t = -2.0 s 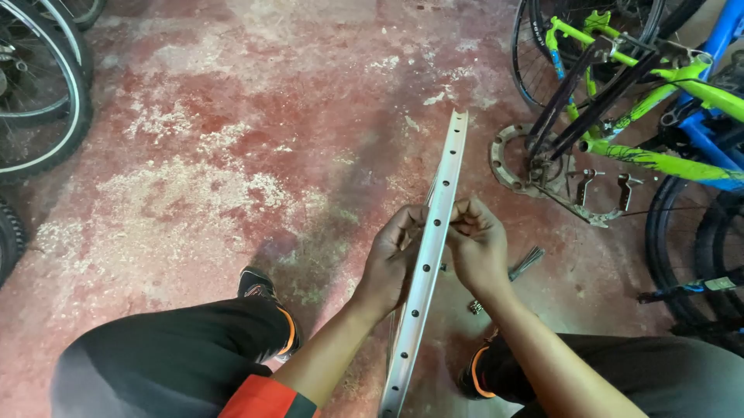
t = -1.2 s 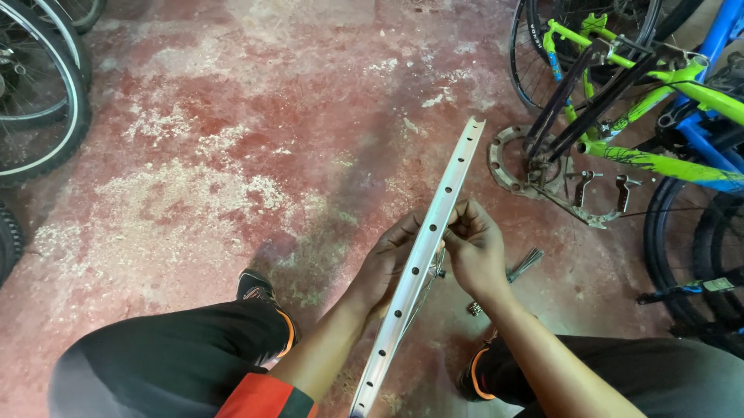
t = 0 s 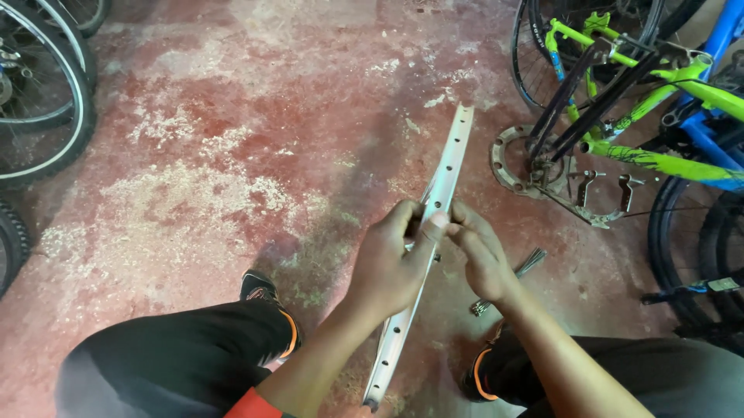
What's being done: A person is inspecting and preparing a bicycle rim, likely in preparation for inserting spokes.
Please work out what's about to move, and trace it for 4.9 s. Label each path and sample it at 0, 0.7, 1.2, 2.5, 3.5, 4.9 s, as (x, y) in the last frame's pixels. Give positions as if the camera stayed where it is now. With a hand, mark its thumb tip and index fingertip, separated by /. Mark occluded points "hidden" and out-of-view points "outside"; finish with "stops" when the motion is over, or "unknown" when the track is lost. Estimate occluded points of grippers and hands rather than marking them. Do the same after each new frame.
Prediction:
silver bicycle wheel rim with spokes: (425, 246) (411, 248) (410, 250) (416, 251) (412, 251) (418, 252)
small metal spoke wrench: hidden hidden hidden (408, 218) hidden (438, 226)
left hand: (441, 220)/(433, 229) (418, 217)/(413, 221) (418, 219)/(412, 218) (421, 216)/(414, 215) (415, 216)/(409, 212) (423, 217)/(412, 213)
right hand: (448, 226)/(433, 232) (433, 218)/(409, 239) (433, 218)/(405, 225) (424, 235)/(436, 228) (413, 248)/(425, 232) (411, 238)/(444, 234)

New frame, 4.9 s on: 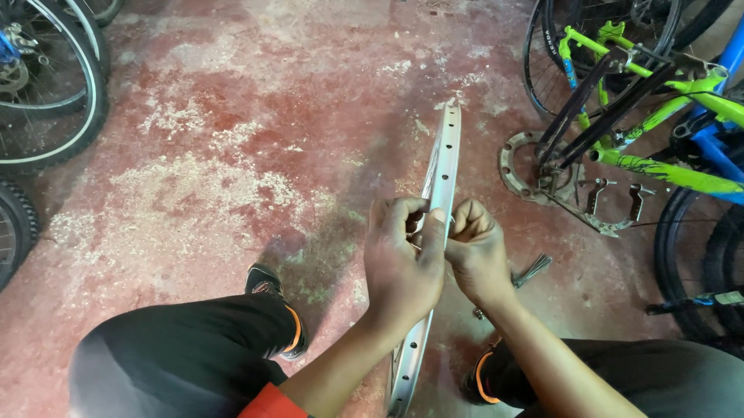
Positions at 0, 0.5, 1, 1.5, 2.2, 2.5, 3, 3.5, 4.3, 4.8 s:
silver bicycle wheel rim with spokes: (430, 250) (429, 245) (425, 246) (425, 247) (428, 247) (426, 248) (422, 248) (437, 252) (448, 255) (442, 228)
small metal spoke wrench: (450, 225) (449, 223) (448, 221) (446, 219) (446, 230) (445, 234) (454, 208) (464, 210) hidden hidden
left hand: (438, 215)/(427, 211) (442, 207)/(432, 205) (437, 211)/(428, 208) (436, 213)/(428, 207) (441, 214)/(431, 210) (436, 211)/(426, 211) (428, 201)/(435, 208) (449, 234)/(449, 231) (486, 243)/(471, 240) (440, 219)/(451, 238)
right hand: (422, 236)/(456, 233) (448, 233)/(433, 209) (429, 240)/(439, 236) (426, 234)/(449, 222) (435, 232)/(443, 220) (436, 237)/(437, 226) (441, 222)/(449, 222) (453, 217)/(456, 218) (456, 215)/(454, 214) (444, 221)/(442, 214)

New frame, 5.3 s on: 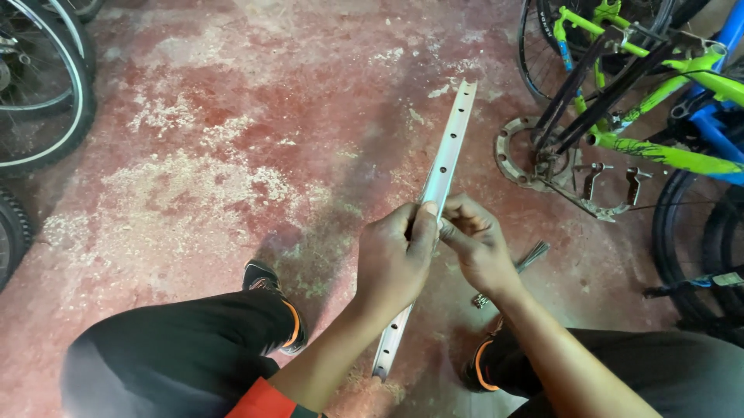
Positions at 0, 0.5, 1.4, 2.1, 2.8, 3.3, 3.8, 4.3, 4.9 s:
small metal spoke wrench: (441, 222) (433, 220) (420, 217) hidden hidden hidden hidden (418, 217) (417, 217)
left hand: (433, 210)/(435, 239) (434, 213)/(412, 205) (443, 219)/(428, 214) (434, 211)/(412, 209) (441, 209)/(423, 208) (424, 210)/(413, 212) (442, 213)/(424, 214) (438, 210)/(420, 210) (437, 213)/(424, 216)
right hand: (428, 224)/(425, 217) (441, 211)/(427, 213) (420, 225)/(445, 214) (425, 238)/(440, 225) (451, 224)/(424, 192) (430, 232)/(432, 227) (429, 228)/(436, 208) (426, 226)/(443, 220) (417, 227)/(443, 222)

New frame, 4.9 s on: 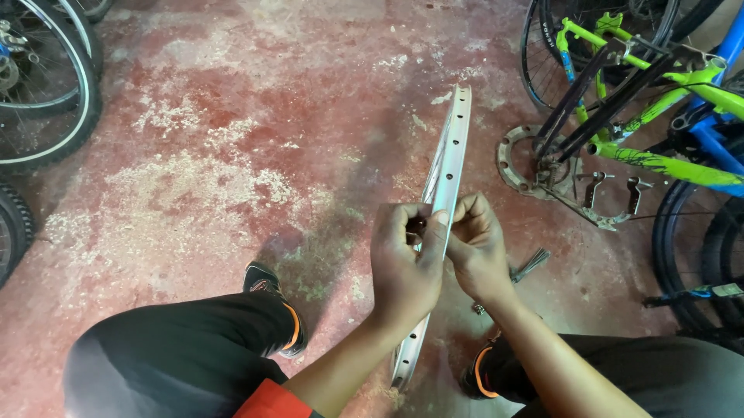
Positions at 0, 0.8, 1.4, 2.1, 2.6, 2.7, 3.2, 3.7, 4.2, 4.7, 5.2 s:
small metal spoke wrench: (424, 219) (423, 220) hidden hidden hidden (468, 212) hidden hidden hidden (446, 228) (446, 227)
left hand: (445, 215)/(432, 217) (451, 216)/(433, 207) (446, 211)/(423, 188) (446, 210)/(433, 203) (443, 211)/(447, 227) (441, 218)/(450, 242) (447, 221)/(438, 219) (439, 215)/(444, 217) (438, 210)/(442, 206) stops
right hand: (424, 228)/(450, 225) (430, 225)/(441, 235) (431, 242)/(442, 232) (435, 238)/(418, 213) (462, 221)/(449, 217) (481, 207)/(462, 209) (456, 215)/(457, 212) (459, 203)/(435, 227) (448, 221)/(430, 215) (429, 232)/(427, 209) (464, 225)/(431, 207)

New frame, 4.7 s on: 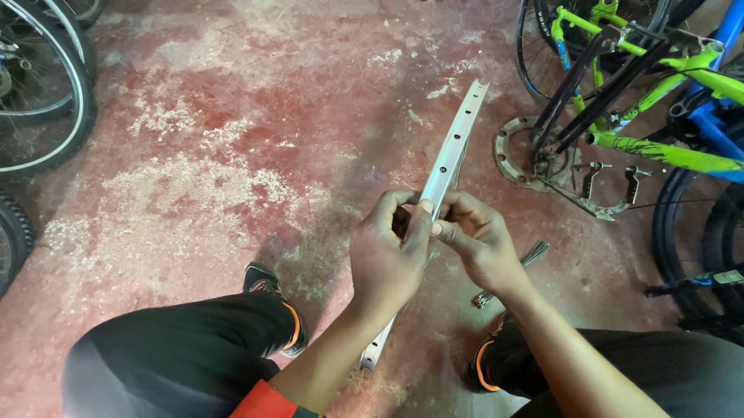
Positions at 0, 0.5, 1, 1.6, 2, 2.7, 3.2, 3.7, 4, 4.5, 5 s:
silver bicycle wheel rim with spokes: (423, 223) (428, 225) (422, 224) (439, 229) (426, 227) (438, 229) (426, 227) (421, 226) (435, 230) (430, 228) (424, 226)
small metal spoke wrench: (437, 225) (437, 225) (437, 224) (455, 225) (444, 216) (455, 227) (445, 217) (445, 222) (445, 226) (446, 231) (449, 199)
left hand: (425, 210)/(425, 207) (430, 209)/(430, 209) (423, 206)/(423, 210) (443, 215)/(435, 215) (428, 209)/(424, 209) (444, 211)/(435, 209) (431, 210)/(424, 208) (425, 207)/(418, 206) (446, 214)/(434, 216) (439, 211)/(431, 212) (429, 205)/(425, 204)
right hand: (421, 230)/(417, 207) (454, 222)/(421, 204) (435, 229)/(438, 223) (427, 221)/(433, 197) (430, 233)/(439, 217) (426, 221)/(438, 206) (426, 224)/(442, 220) (419, 231)/(428, 228) (437, 212)/(458, 220) (441, 225)/(426, 204) (443, 210)/(454, 205)

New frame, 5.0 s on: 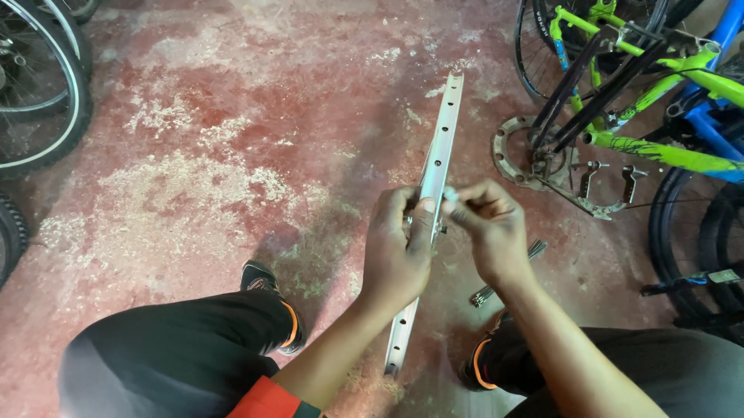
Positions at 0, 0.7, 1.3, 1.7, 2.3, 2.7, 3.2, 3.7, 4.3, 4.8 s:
silver bicycle wheel rim with spokes: (424, 222) (447, 232) (448, 235) (449, 233) (436, 230) (426, 233) (417, 235) (419, 236) stops
small metal spoke wrench: (450, 195) (483, 177) hidden hidden hidden hidden hidden hidden hidden hidden
left hand: (430, 202)/(426, 200) (451, 238)/(461, 227) (461, 260)/(471, 257) (457, 256)/(471, 253) (444, 202)/(445, 218) (429, 211)/(434, 228) (431, 209)/(412, 208) (430, 206)/(422, 207) (429, 205)/(419, 196) (432, 207)/(422, 208)
right hand: (443, 206)/(455, 202) (469, 183)/(484, 189) (451, 194)/(461, 194) (460, 193)/(470, 193) (430, 211)/(434, 206) (431, 215)/(422, 215) (434, 215)/(418, 209) (445, 196)/(419, 204) (423, 220)/(417, 200) (422, 214)/(429, 202)

